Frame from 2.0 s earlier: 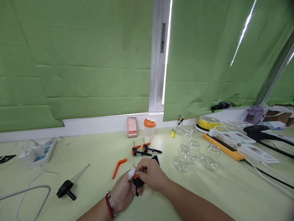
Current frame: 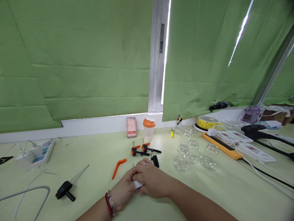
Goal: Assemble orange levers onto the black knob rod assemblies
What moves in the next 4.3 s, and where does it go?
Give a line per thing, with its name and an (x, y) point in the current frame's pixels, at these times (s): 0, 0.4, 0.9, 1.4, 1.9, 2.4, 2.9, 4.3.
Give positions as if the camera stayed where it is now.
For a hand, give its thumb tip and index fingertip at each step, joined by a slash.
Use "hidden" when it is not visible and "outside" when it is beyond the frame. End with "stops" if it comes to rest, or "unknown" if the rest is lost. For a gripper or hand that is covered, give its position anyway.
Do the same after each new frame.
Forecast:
black knob rod assembly with orange lever: hidden (136, 173) (132, 171) (129, 168) (127, 167) stops
black L-shaped plastic piece: (156, 161) (156, 161) (157, 157) (157, 155) (144, 166) (143, 171) (143, 169) (143, 168)
left hand: (148, 181)/(148, 174) (140, 168)/(139, 168) (135, 164)/(136, 165) (132, 161)/(133, 162) (129, 160)/(131, 160) (130, 160)/(132, 161) (137, 168)/(133, 162) (136, 171)/(132, 160)
right hand: (137, 194)/(134, 186) (157, 151)/(155, 153) (161, 160)/(158, 156) (162, 159)/(158, 155) (150, 171)/(144, 168) (143, 176)/(142, 172) (143, 176)/(140, 170) (143, 172)/(137, 171)

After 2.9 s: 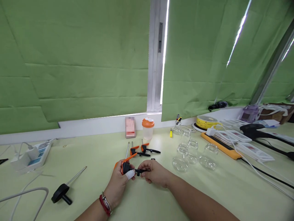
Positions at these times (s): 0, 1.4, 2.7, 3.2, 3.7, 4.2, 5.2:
black L-shaped plastic piece: (142, 171) (141, 170) (141, 171) (138, 174) (136, 175) (138, 176) (140, 178)
left hand: (135, 170)/(132, 164) (135, 172)/(131, 161) (134, 171)/(130, 159) (123, 164)/(122, 157) (132, 172)/(124, 159) (132, 170)/(126, 156) (140, 184)/(127, 153)
right hand: (142, 177)/(139, 172) (141, 174)/(136, 172) (141, 174)/(134, 169) (136, 178)/(131, 172) (136, 177)/(132, 173) (136, 175)/(133, 172) (137, 175)/(136, 169)

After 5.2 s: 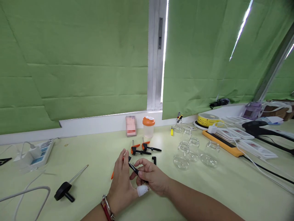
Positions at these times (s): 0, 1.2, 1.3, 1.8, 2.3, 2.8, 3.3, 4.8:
black L-shaped plastic piece: (141, 176) (141, 182) (141, 181) (141, 183) stops
left hand: (141, 182)/(127, 151) (144, 182)/(133, 155) (143, 181)/(134, 156) (143, 181)/(135, 157) (140, 185)/(139, 159) stops
right hand: (138, 173)/(137, 167) (137, 174)/(136, 170) (137, 174)/(136, 170) (137, 175)/(136, 171) (139, 178)/(137, 172) (140, 180)/(138, 173) (139, 177)/(138, 172) (135, 176)/(136, 167)

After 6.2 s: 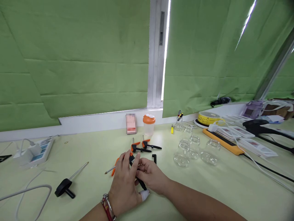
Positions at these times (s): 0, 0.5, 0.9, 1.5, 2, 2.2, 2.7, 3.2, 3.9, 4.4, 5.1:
black knob rod assembly with orange lever: (132, 160) (130, 159) (131, 160) (131, 159) (133, 159) (131, 161) (130, 171) (129, 173) (130, 175) (131, 175) (132, 178)
black L-shaped plastic piece: (142, 183) (144, 182) (143, 183) (144, 183) (142, 174) (141, 166) (144, 167) (143, 168) (141, 172) (141, 172) (141, 174)
left hand: (141, 184)/(141, 155) (144, 182)/(138, 155) (146, 184)/(139, 156) (146, 185)/(139, 155) (139, 173)/(135, 152) (133, 168)/(132, 151) (136, 172)/(137, 169) (135, 173)/(135, 172) (132, 176)/(134, 177) (132, 176)/(134, 177) (132, 179)/(134, 181)
right hand: (133, 171)/(133, 168) (136, 166)/(138, 167) (134, 169)/(136, 168) (133, 167)/(136, 168) (136, 167)/(137, 164) (138, 165)/(139, 160) (140, 176)/(140, 168) (138, 177)/(138, 171) (141, 180)/(141, 172) stops

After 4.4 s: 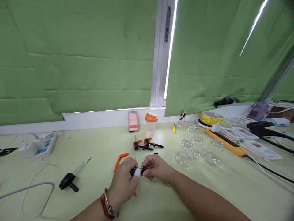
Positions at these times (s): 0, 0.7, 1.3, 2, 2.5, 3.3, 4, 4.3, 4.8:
black knob rod assembly with orange lever: (134, 172) (135, 174) (135, 169) (138, 157) (136, 160) (137, 161) (137, 160) (137, 159) (139, 164)
black L-shaped plastic piece: (144, 169) (144, 171) (145, 172) (145, 172) (147, 183) (146, 186) (146, 185) stops
left hand: (135, 172)/(137, 174) (136, 176)/(137, 177) (140, 169)/(143, 160) (151, 184)/(138, 151) (152, 189)/(143, 156) (147, 189)/(145, 157) (150, 190)/(145, 156) stops
right hand: (143, 176)/(144, 169) (144, 178)/(144, 170) (141, 172)/(139, 174) (141, 159)/(142, 164) (137, 166)/(141, 170) (136, 172)/(141, 170) (136, 167)/(139, 169) (138, 165)/(141, 169) (140, 162)/(141, 168)

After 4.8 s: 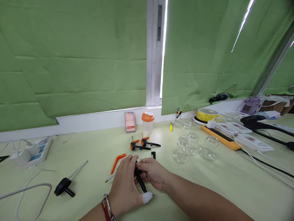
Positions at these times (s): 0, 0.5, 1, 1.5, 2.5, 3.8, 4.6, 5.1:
black knob rod assembly with orange lever: (136, 165) (137, 166) (137, 164) (137, 165) (130, 159) (132, 169) (135, 179) (134, 179)
small metal pin: hidden hidden hidden hidden hidden (140, 163) (140, 163) (137, 168)
left hand: (147, 190)/(139, 157) (149, 195)/(141, 159) (148, 195)/(141, 159) (147, 193)/(140, 159) (145, 186)/(136, 155) (129, 157)/(133, 156) (136, 165)/(139, 166) (136, 165)/(140, 168)
right hand: (135, 163)/(137, 169) (139, 170)/(140, 168) (136, 169)/(137, 170) (138, 167)/(141, 169) (135, 174)/(141, 175) (144, 161)/(139, 159) (141, 162)/(139, 161) (136, 170)/(136, 168)

